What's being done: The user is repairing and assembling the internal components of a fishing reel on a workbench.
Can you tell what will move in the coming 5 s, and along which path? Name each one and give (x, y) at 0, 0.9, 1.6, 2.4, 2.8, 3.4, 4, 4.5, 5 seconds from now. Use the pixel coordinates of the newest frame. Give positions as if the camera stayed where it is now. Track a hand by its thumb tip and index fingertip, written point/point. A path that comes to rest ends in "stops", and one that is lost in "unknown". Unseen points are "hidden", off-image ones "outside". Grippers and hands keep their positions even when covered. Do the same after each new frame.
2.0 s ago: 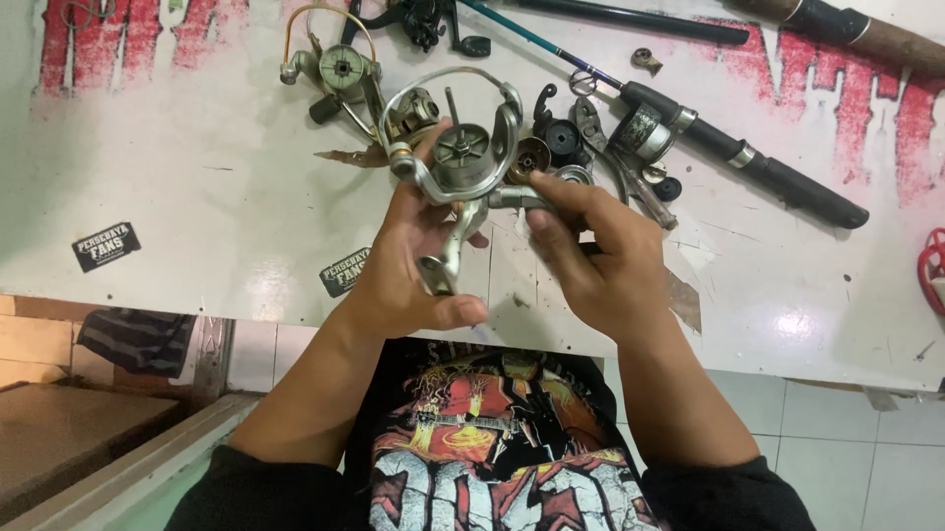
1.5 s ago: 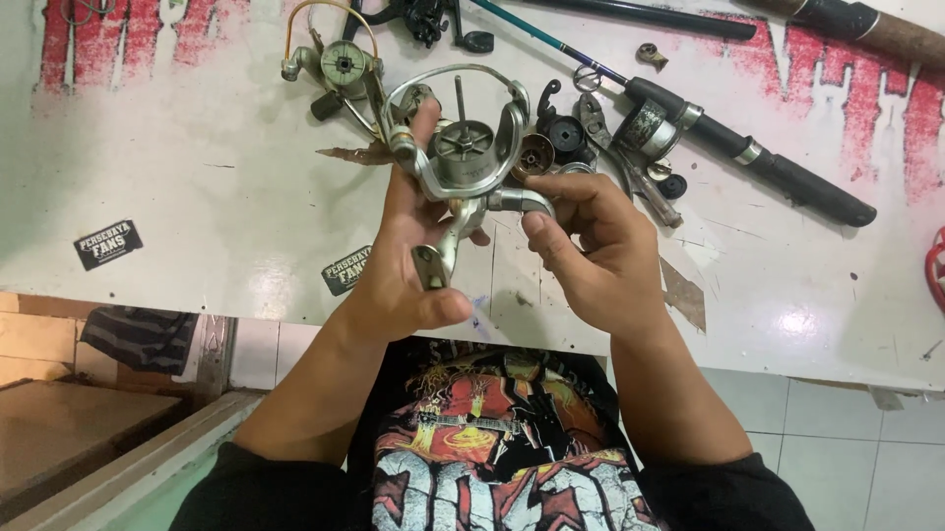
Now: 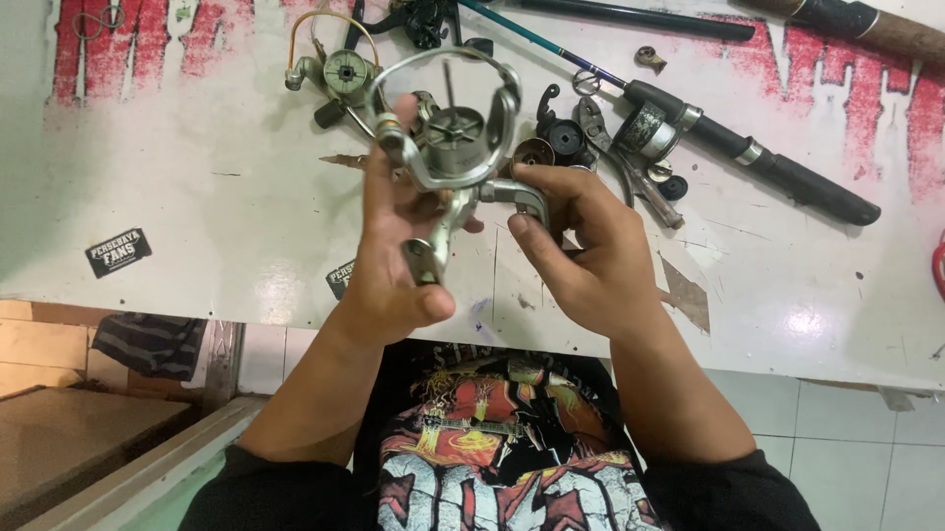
silver spinning fishing reel: (455, 158) (437, 171) (456, 176) (440, 162) (435, 161) (413, 133) (459, 165) (449, 162) (418, 153)
left hand: (450, 299)/(401, 109) (479, 217)/(442, 135) (501, 225)/(490, 143) (499, 198)/(502, 173) (501, 202)/(507, 174) (475, 149)/(480, 119) (498, 192)/(510, 138) (492, 186)/(486, 154) (462, 165)/(466, 156)
right hand: (518, 219)/(523, 173) (512, 234)/(522, 198) (532, 239)/(543, 197) (519, 216)/(514, 176) (520, 214)/(515, 187) (497, 266)/(497, 210) (565, 178)/(549, 158) (533, 259)/(546, 236) (508, 266)/(514, 248)

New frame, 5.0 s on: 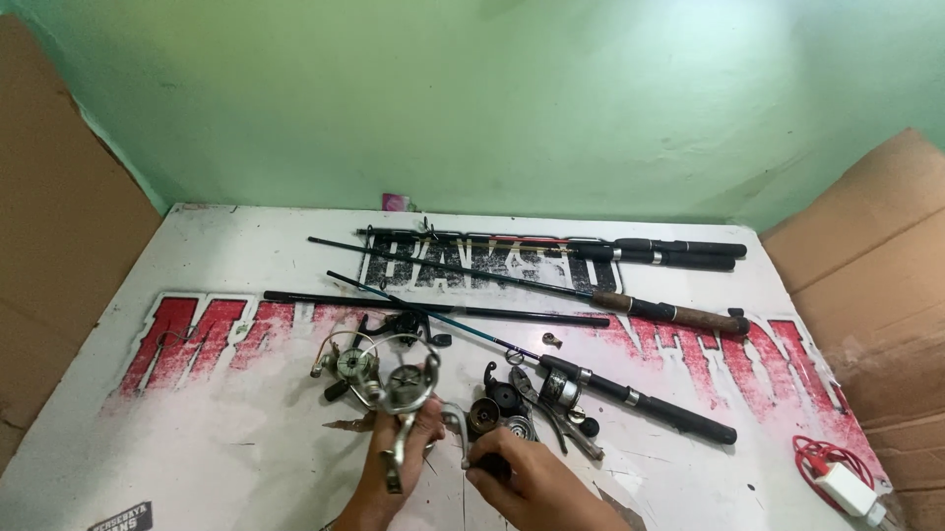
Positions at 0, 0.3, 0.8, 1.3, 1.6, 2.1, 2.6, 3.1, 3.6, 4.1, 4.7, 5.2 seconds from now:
silver spinning fishing reel: (405, 395) (438, 415) (413, 391) (442, 399) (413, 373) (436, 395) (436, 399) (411, 375) (421, 383) (439, 395) (430, 388) (410, 369)
left hand: (434, 401)/(436, 402) (465, 432)/(458, 389) (438, 400)/(430, 360) (471, 414)/(464, 370) (435, 386)/(435, 348) (460, 410)/(459, 370) (464, 409)/(459, 376) (437, 385)/(442, 388) (446, 395)/(449, 369) (462, 407)/(445, 369) (457, 401)/(440, 361) (437, 379)/(436, 377)
right hand: (470, 476)/(473, 460) (508, 401)/(499, 389) (475, 468)/(477, 450) (514, 386)/(500, 376) (481, 435)/(482, 421) (514, 394)/(504, 382) (509, 416)/(499, 407) (473, 461)/(472, 451) (492, 419)/(490, 408) (512, 390)/(506, 380) (500, 426)/(495, 415) (473, 447)/(471, 436)

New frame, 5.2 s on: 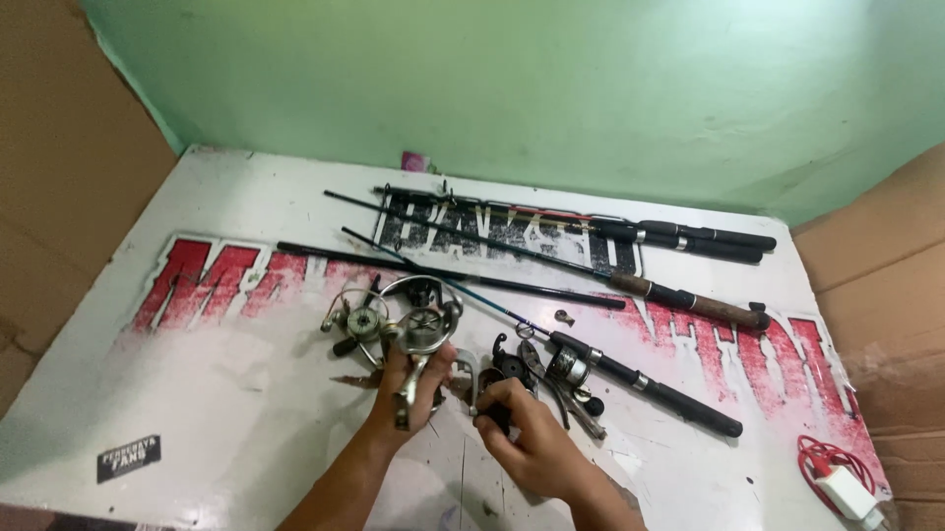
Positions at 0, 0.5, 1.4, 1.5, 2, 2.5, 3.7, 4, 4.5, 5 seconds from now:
silver spinning fishing reel: (422, 338) (435, 356) (418, 351) (429, 360) (422, 349) (447, 377) (431, 373) (437, 373) stops
left hand: (449, 350)/(447, 348) (458, 374)/(460, 341) (440, 362)/(434, 337) (459, 376)/(447, 340) (446, 363)/(449, 347) (479, 398)/(461, 346) (463, 385)/(441, 341) (466, 391)/(444, 347) stops
right hand: (480, 420)/(479, 409) (507, 378)/(505, 369) (475, 436)/(475, 421) (497, 420)/(493, 403) (478, 428)/(481, 416) (523, 375)/(522, 352) (487, 435)/(485, 417) (490, 437)/(495, 424) (508, 385)/(498, 379) (490, 407)/(489, 390)

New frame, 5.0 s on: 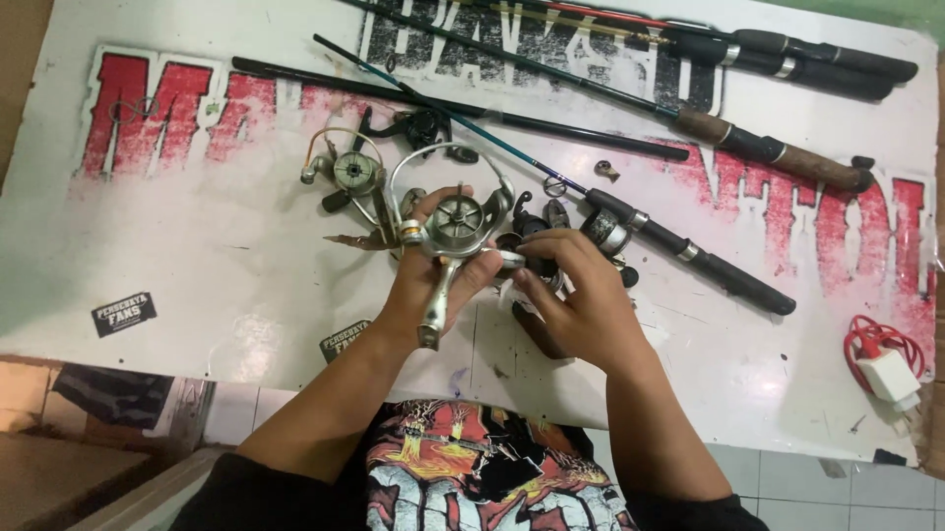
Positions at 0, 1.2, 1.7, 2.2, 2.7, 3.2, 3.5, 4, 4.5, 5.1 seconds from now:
silver spinning fishing reel: (458, 235) (468, 242) (467, 240) (456, 228) (478, 247) (488, 249) (489, 232) (494, 232) (500, 219) (500, 227)
left hand: (497, 259)/(466, 193) (475, 371)/(467, 200) (487, 367)/(452, 184) (487, 345)/(443, 188) (471, 378)/(472, 198) (495, 380)/(484, 204) (473, 367)/(478, 192) (495, 327)/(469, 170) (510, 327)/(462, 166) (506, 264)/(495, 186)
right hand: (520, 271)/(521, 251) (538, 265)/(533, 245) (543, 266)/(544, 244) (517, 310)/(520, 263) (558, 231)/(558, 209) (538, 266)/(571, 187) (517, 253)/(533, 205) (516, 255)/(524, 216) (521, 251)/(535, 213) (528, 254)/(536, 220)

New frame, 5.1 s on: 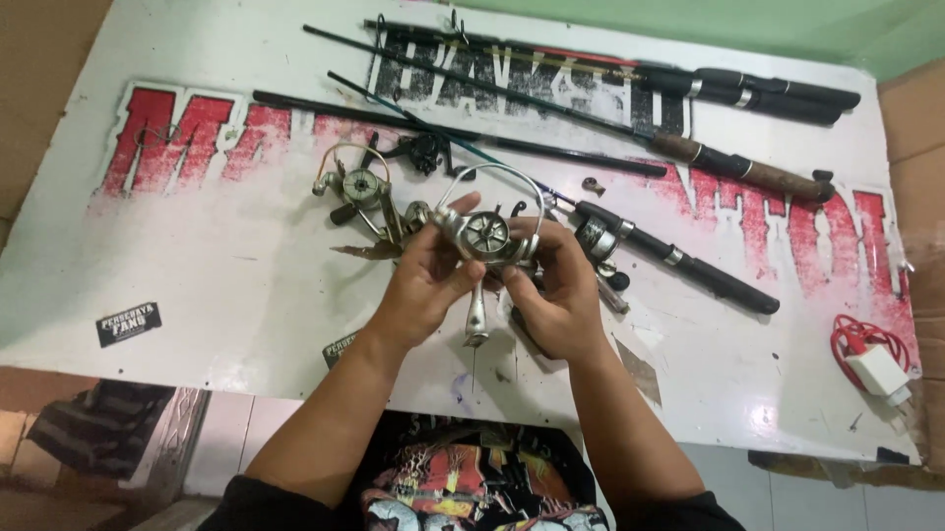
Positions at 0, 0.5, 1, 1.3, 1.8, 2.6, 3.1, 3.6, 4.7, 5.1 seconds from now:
silver spinning fishing reel: (483, 240) (477, 251) (481, 256) (482, 256) (493, 234) (472, 255) (474, 263) (475, 268) (432, 242) (431, 255)
left hand: (490, 276)/(477, 205) (496, 286)/(478, 221) (486, 287)/(476, 229) (454, 270)/(476, 237) (480, 284)/(472, 224) (453, 273)/(468, 226) (462, 285)/(472, 239) (476, 293)/(480, 242) (449, 258)/(428, 222) (447, 272)/(437, 237)
right hand: (511, 265)/(516, 233) (500, 274)/(507, 235) (505, 272)/(507, 240) (507, 274)/(510, 245) (497, 259)/(512, 232) (498, 274)/(503, 244) (482, 280)/(493, 233) (483, 285)/(490, 240) (473, 316)/(471, 296) (486, 307)/(486, 289)

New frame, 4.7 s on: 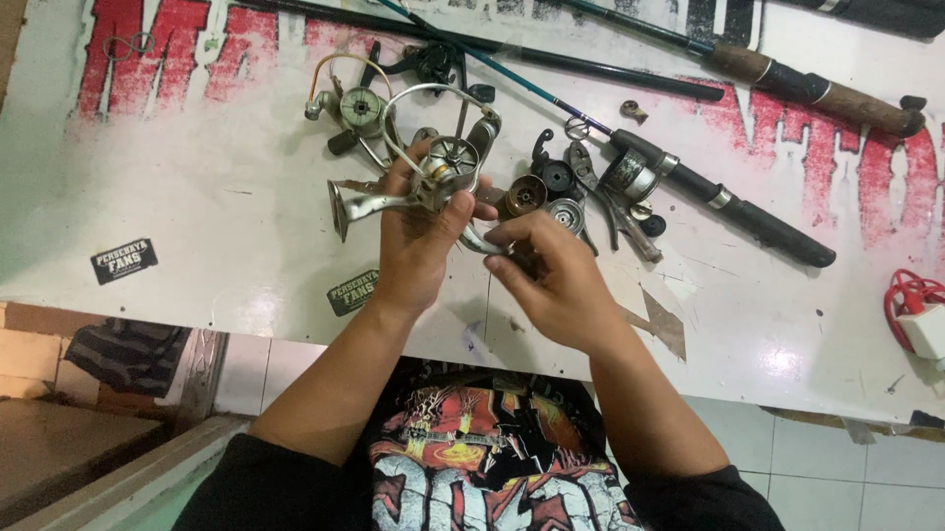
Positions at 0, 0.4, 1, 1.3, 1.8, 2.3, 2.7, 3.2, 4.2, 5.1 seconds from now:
silver spinning fishing reel: (446, 174) (445, 191) (452, 191) (462, 200) (461, 198) (470, 213) (464, 210) (493, 225) (491, 202) (501, 189)
left hand: (467, 195)/(442, 147) (463, 211)/(453, 166) (466, 212)/(455, 154) (465, 332)/(446, 157) (468, 326)/(445, 155) (503, 331)/(458, 165) (490, 341)/(451, 157) (492, 351)/(484, 180) (520, 319)/(476, 163) (520, 294)/(477, 171)
right hand: (492, 262)/(491, 239) (509, 254)/(509, 234) (503, 264)/(500, 245) (521, 253)/(518, 230) (527, 249)/(521, 224) (544, 271)/(543, 245) (576, 173)/(566, 182) (602, 179)/(602, 183) (540, 225)/(540, 198) (538, 221)/(532, 206)

